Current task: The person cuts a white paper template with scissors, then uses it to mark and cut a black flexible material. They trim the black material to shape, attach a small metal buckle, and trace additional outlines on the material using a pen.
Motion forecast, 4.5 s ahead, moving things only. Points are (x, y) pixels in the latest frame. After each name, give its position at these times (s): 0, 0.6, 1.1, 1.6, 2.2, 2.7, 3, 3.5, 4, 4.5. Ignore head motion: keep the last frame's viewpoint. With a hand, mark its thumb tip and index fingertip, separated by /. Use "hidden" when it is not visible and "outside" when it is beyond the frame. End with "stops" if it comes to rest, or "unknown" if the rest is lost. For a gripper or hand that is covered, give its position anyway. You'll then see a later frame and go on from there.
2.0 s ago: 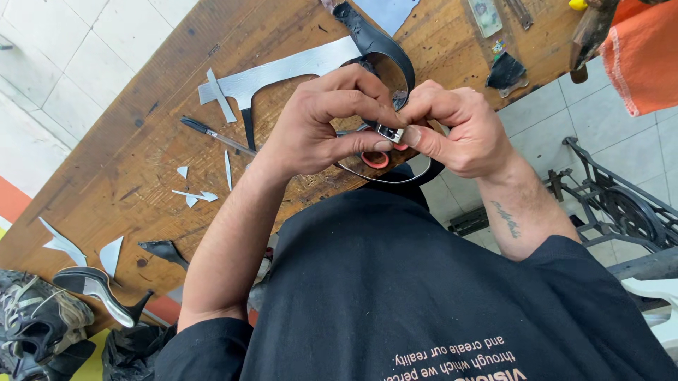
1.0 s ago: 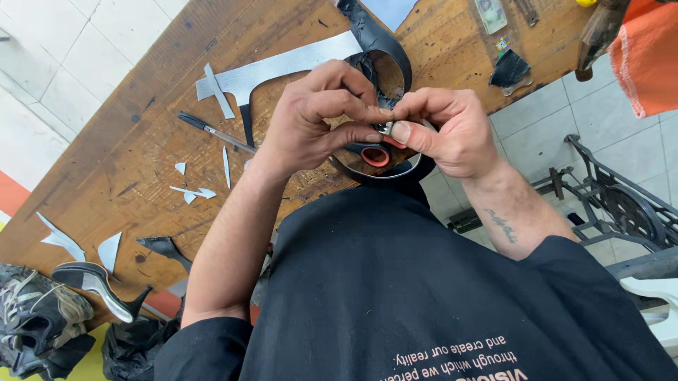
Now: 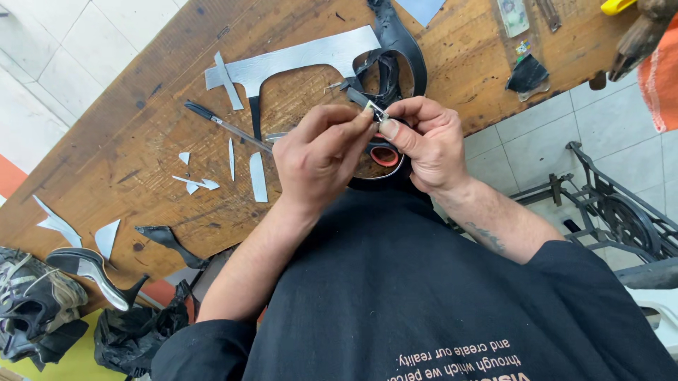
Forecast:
black leather strap piece: (379, 182) (369, 180) (362, 168) (345, 163) (342, 158) (350, 162) (356, 168) (352, 159) (350, 167) (353, 161)
small metal buckle: (376, 111) (358, 121) (359, 135) (349, 127) (350, 122) (356, 120) (364, 123) stops
left hand: (372, 125)/(372, 121) (354, 129)/(354, 132) (353, 139)/(347, 138) (335, 127)/(333, 124) (343, 121)/(340, 120) (346, 118)/(343, 111) (371, 135)/(368, 108) (361, 118)/(360, 112) (352, 111)/(351, 113) (360, 124)/(359, 110)
right hand: (377, 124)/(382, 113) (364, 129)/(370, 121) (349, 135)/(350, 120) (345, 128)/(344, 111) (347, 127)/(349, 101) (362, 123)/(365, 113) (374, 124)/(372, 118) (358, 125)/(373, 108) (362, 122)/(372, 112) (371, 133)/(376, 112)

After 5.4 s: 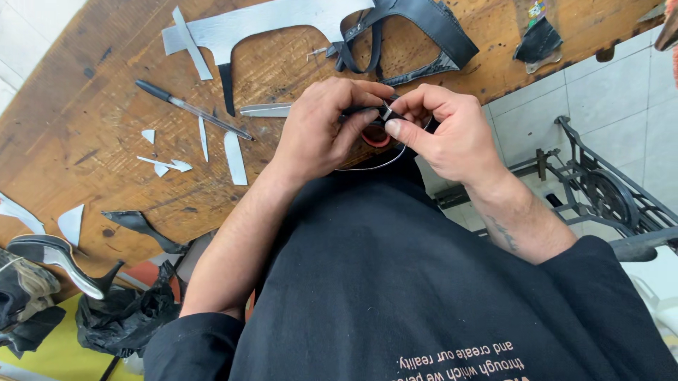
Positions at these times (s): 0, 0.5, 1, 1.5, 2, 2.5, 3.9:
black leather strap piece: (376, 169) (379, 173) (381, 172) (381, 172) (383, 184) (364, 202) (304, 227)
small metal buckle: (388, 110) (401, 110) (405, 108) (403, 112) hidden hidden hidden
left hand: (377, 108)/(376, 102) (384, 112)/(389, 109) (387, 108)/(392, 106) (395, 110)/(399, 92) (378, 111)/(381, 72) (347, 125)/(344, 133) (299, 213)/(294, 166)
right hand: (385, 123)/(391, 112) (406, 120)/(407, 115) (412, 115)/(409, 110) (410, 112)/(408, 110) (410, 127)/(411, 120) (373, 151)/(388, 161) (283, 193)/(285, 189)

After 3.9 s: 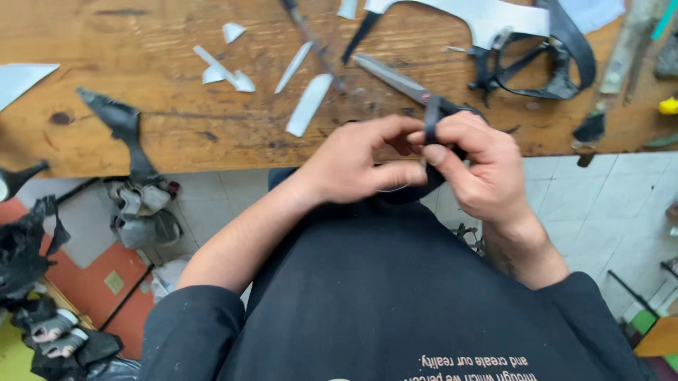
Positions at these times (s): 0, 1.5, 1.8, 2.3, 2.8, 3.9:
black leather strap piece: (415, 188) (199, 124) stops
left hand: (421, 173)/(422, 130) (270, 146)/(274, 130) (270, 140)/(277, 130) (269, 138)/(278, 131) stops
right hand: (421, 148)/(421, 145) (301, 114)/(306, 116) (302, 109)/(306, 109) (307, 104)/(311, 108) (308, 98)/(318, 111) (308, 97)/(320, 110)

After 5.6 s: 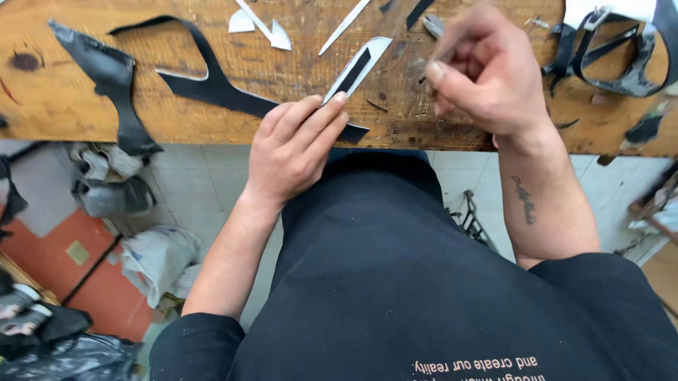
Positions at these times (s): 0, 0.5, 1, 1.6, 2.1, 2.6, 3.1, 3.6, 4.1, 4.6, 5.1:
black leather strap piece: (244, 103) (248, 108) (260, 111) (265, 112) (270, 107) (273, 107) (272, 106) (274, 106) (272, 107) (271, 105) (277, 108)
clear ballpoint pen with black cap: (436, 58) (451, 123) (417, 122) (417, 118) (397, 105) (405, 96) (407, 89) (410, 87) (410, 81) (411, 80) (448, 33)
left hand: (328, 131)/(342, 115) (356, 148)/(368, 116) (365, 161)/(377, 133) (344, 152)/(352, 129) (333, 144)/(343, 131) (331, 147)/(343, 132) (341, 139)/(349, 124) (365, 130)/(367, 100) (367, 125)/(367, 91) (372, 121)/(368, 87) (371, 118)/(366, 87)
right hand: (423, 64)/(440, 58) (399, 98)/(382, 76) (375, 98)/(360, 85) (378, 89)/(366, 81) (366, 81)/(360, 72) (368, 73)/(366, 61) (364, 68)/(361, 53) (368, 65)/(363, 49) (371, 59)/(367, 43) (374, 56)/(367, 37) (394, 52)/(404, 37)

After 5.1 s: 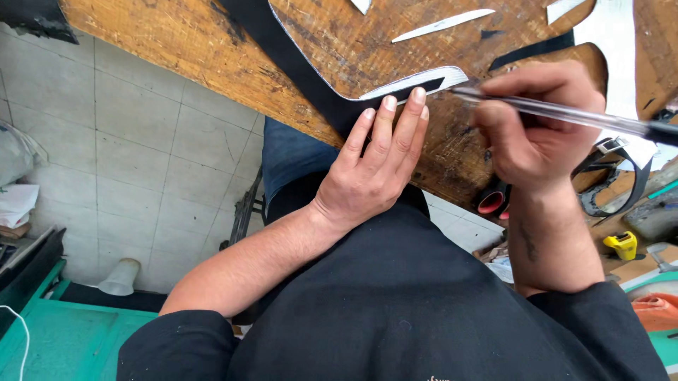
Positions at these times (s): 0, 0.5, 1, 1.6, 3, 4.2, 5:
black leather strap piece: (302, 72) (307, 82) (308, 84) (309, 83) (312, 82) (302, 71) (297, 67)
clear ballpoint pen with black cap: (567, 112) (514, 97) (504, 99) (476, 125) (472, 115) (516, 105) (532, 105)
left hand: (414, 146)/(425, 108) (410, 148)/(420, 112) (407, 149)/(418, 110) (402, 152)/(414, 117) (398, 152)/(411, 123) (409, 148)/(420, 112) (413, 146)/(426, 107)
right hand: (495, 96)/(506, 83) (414, 93)/(416, 93) (405, 94)/(407, 92) (392, 104)/(392, 102) (386, 100)/(384, 101) (416, 91)/(418, 92) (431, 88)/(437, 87)

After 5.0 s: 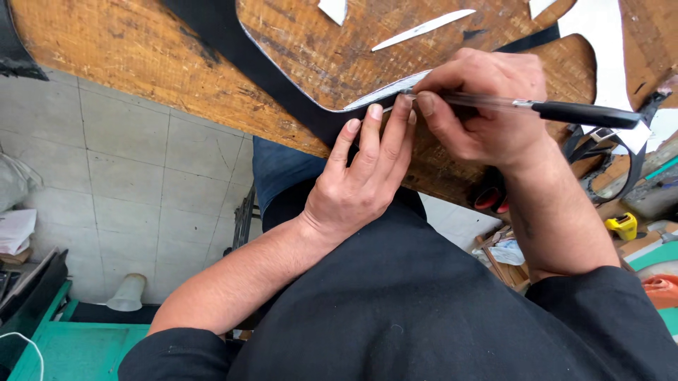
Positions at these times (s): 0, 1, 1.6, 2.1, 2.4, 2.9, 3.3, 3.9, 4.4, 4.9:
clear ballpoint pen with black cap: (519, 104) (527, 102) (496, 144) (481, 138) (612, 95) (539, 74) (531, 94) (543, 90) (535, 95) (554, 115)
right hand: (415, 93)/(421, 91) (433, 85)/(435, 84) (468, 107)/(448, 93) (461, 110)/(443, 88) (510, 70)/(491, 56) (438, 69)/(445, 72) (441, 72)/(446, 74) (445, 70)/(451, 73) (451, 73)/(453, 75) (470, 96)/(460, 89)

